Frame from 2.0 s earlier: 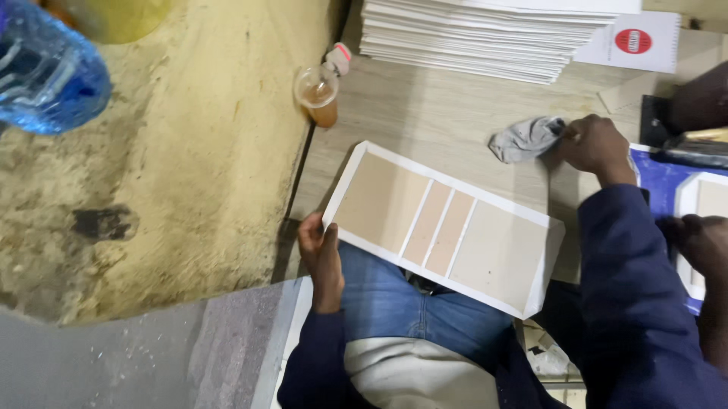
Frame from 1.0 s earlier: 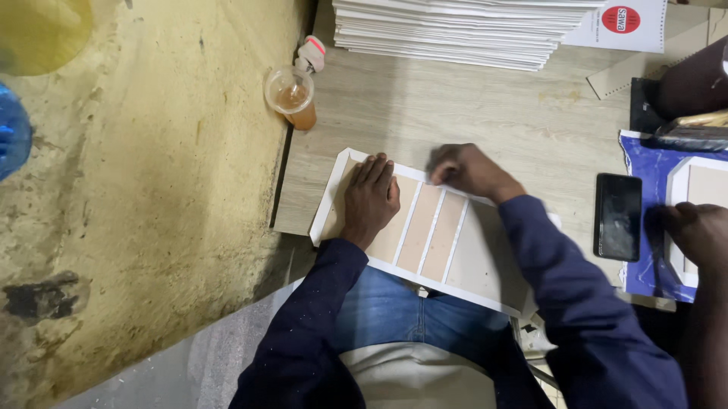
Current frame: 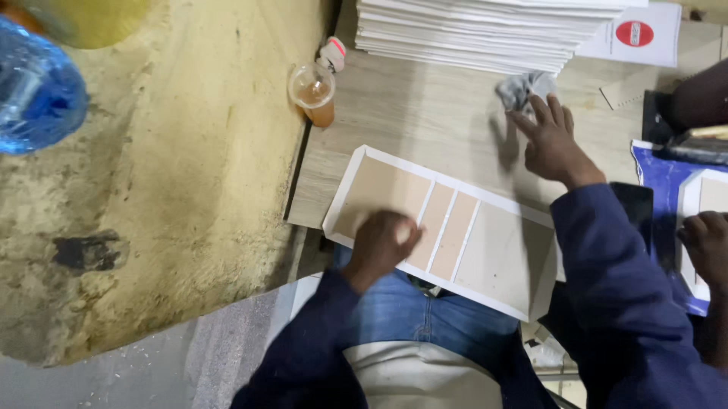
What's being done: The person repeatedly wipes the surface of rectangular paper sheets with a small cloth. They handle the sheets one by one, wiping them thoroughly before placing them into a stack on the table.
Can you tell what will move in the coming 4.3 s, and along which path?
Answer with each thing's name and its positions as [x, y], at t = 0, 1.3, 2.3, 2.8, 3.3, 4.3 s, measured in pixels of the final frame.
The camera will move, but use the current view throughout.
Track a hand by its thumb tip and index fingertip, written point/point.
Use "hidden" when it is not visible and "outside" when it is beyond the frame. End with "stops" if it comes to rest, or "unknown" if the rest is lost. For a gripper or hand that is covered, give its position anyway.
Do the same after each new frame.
left hand: [418, 229]/[410, 228] [375, 160]/[381, 164] [378, 147]/[379, 134] [385, 146]/[390, 143] [392, 131]/[400, 126] [406, 154]/[405, 138]
right hand: [526, 150]/[505, 124] [486, 128]/[487, 121] [502, 139]/[499, 144] [506, 143]/[504, 147] [500, 134]/[489, 129] [431, 159]/[463, 144]

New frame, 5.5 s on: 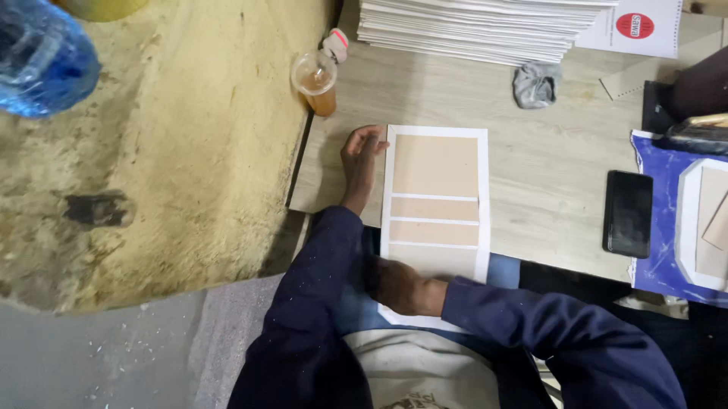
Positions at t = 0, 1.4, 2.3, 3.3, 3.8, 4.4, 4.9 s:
small grey cloth: [536, 85] [536, 85] [536, 85] [536, 85] [536, 85] [456, 122] [501, 212]
white paper sheet with cardboard panels: [436, 222] [454, 221] [454, 229] [436, 230] [440, 228] [441, 225] [433, 241]
left hand: [379, 130]/[382, 128] [408, 125]/[411, 119] [407, 135]/[410, 131] [418, 134]/[414, 132] [418, 150]/[417, 135] [410, 156]/[414, 144] [391, 228]/[380, 233]
right hand: [377, 296]/[376, 298] [528, 131]/[533, 126] [533, 140]/[529, 146] [424, 160]/[440, 135] [448, 157]/[464, 152] [457, 154]/[454, 150] [495, 240]/[492, 238]

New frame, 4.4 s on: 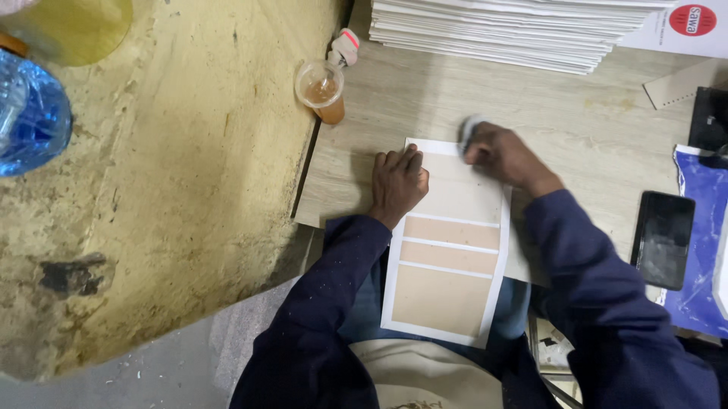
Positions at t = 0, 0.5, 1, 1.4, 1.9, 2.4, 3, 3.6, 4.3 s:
small grey cloth: [470, 134] [515, 230] [527, 252] [519, 229] [492, 142] [482, 123] [444, 200] [437, 209] [533, 170]
white paper sheet with cardboard panels: [450, 243] [442, 257] [599, 129] [461, 191] stops
left hand: [418, 171]/[423, 158] [396, 247]/[386, 249] [521, 219]/[578, 172] [452, 213]/[446, 176] [443, 192]/[428, 157] [434, 189]/[424, 157] [412, 182]/[413, 153] [387, 175]/[392, 153] [392, 175]/[395, 157]
right hand: [469, 167]/[466, 163] [508, 260]/[504, 257] [537, 276]/[534, 273] [519, 254]/[521, 239] [487, 165]/[485, 168] [469, 147]/[470, 150] [441, 209]/[440, 210] [442, 231]/[438, 226] [532, 187]/[534, 190]

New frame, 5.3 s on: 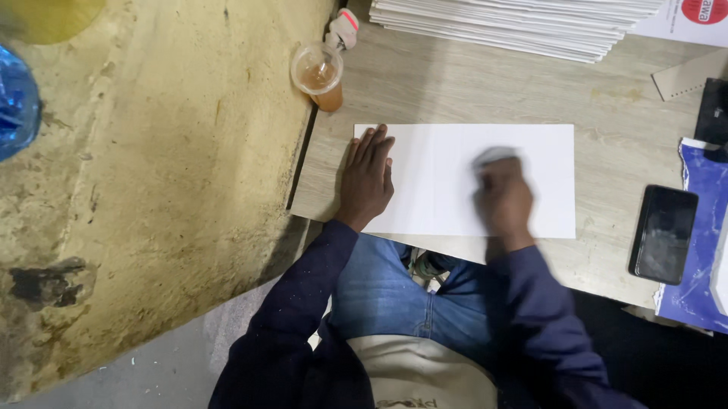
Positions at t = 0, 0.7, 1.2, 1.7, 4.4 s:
small grey cloth: [495, 160] [557, 169] [568, 157] [459, 139] hidden
white paper sheet with cardboard panels: outside outside hidden hidden [484, 111]
left hand: [391, 166]/[395, 147] [479, 213]/[482, 189] [490, 215]/[500, 194] [416, 217]/[430, 196] [446, 176]/[432, 161]
right hand: [479, 193]/[480, 181] [550, 179]/[549, 174] [560, 156]/[557, 154] [430, 160]/[439, 161] unknown

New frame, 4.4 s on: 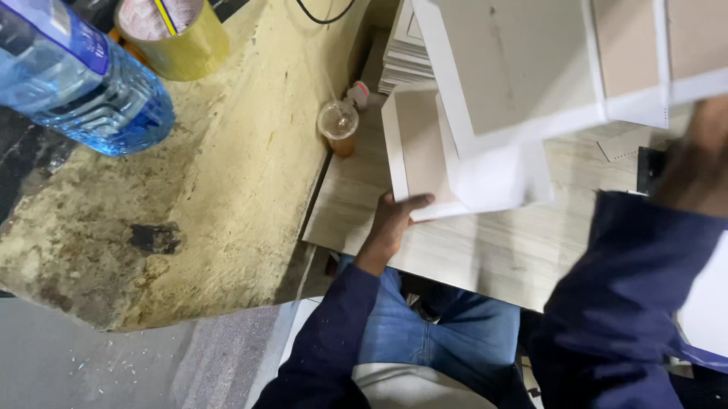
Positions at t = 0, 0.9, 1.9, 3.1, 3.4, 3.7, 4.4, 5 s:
small grey cloth: hidden [410, 225] [444, 116] stops
white paper sheet with cardboard panels: [466, 159] [478, 147] [442, 243] [452, 228] stops
left hand: [438, 200]/[426, 191] [452, 173]/[438, 168] [373, 227]/[371, 231] [408, 183]/[405, 174] [439, 189]/[447, 184] [445, 207]/[449, 190] [412, 194]/[407, 175] [408, 190]/[410, 173]

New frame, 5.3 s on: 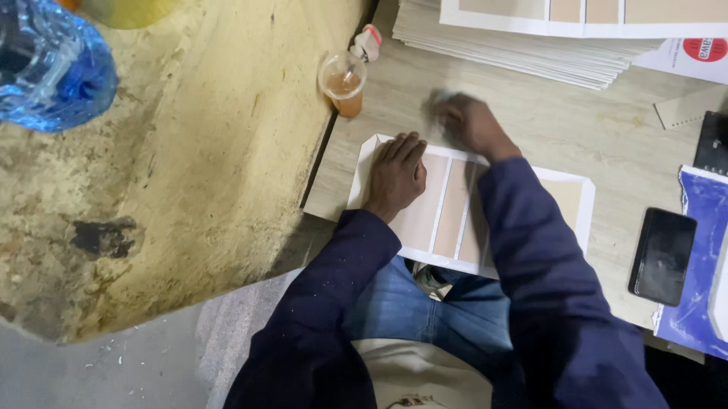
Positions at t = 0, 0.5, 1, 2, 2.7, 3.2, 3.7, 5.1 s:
small grey cloth: [441, 108] [455, 135] [550, 148] [491, 79] stops
white paper sheet with cardboard panels: [468, 211] [468, 211] [468, 211] [468, 211] [513, 249] [485, 208] [467, 212] [468, 206]
left hand: [421, 164]/[428, 146] [419, 165]/[425, 152] [417, 165]/[421, 150] [447, 294]/[436, 310] [470, 250]/[448, 213] [415, 175]/[396, 159] [461, 164]/[463, 148] [440, 181]/[419, 160]
right hand: [446, 121]/[452, 132] [458, 165]/[456, 160] [533, 176]/[533, 165] [490, 134]/[487, 121] [497, 198]/[488, 187] [580, 158]/[585, 148] [465, 181]/[485, 153] [495, 186]/[539, 179]

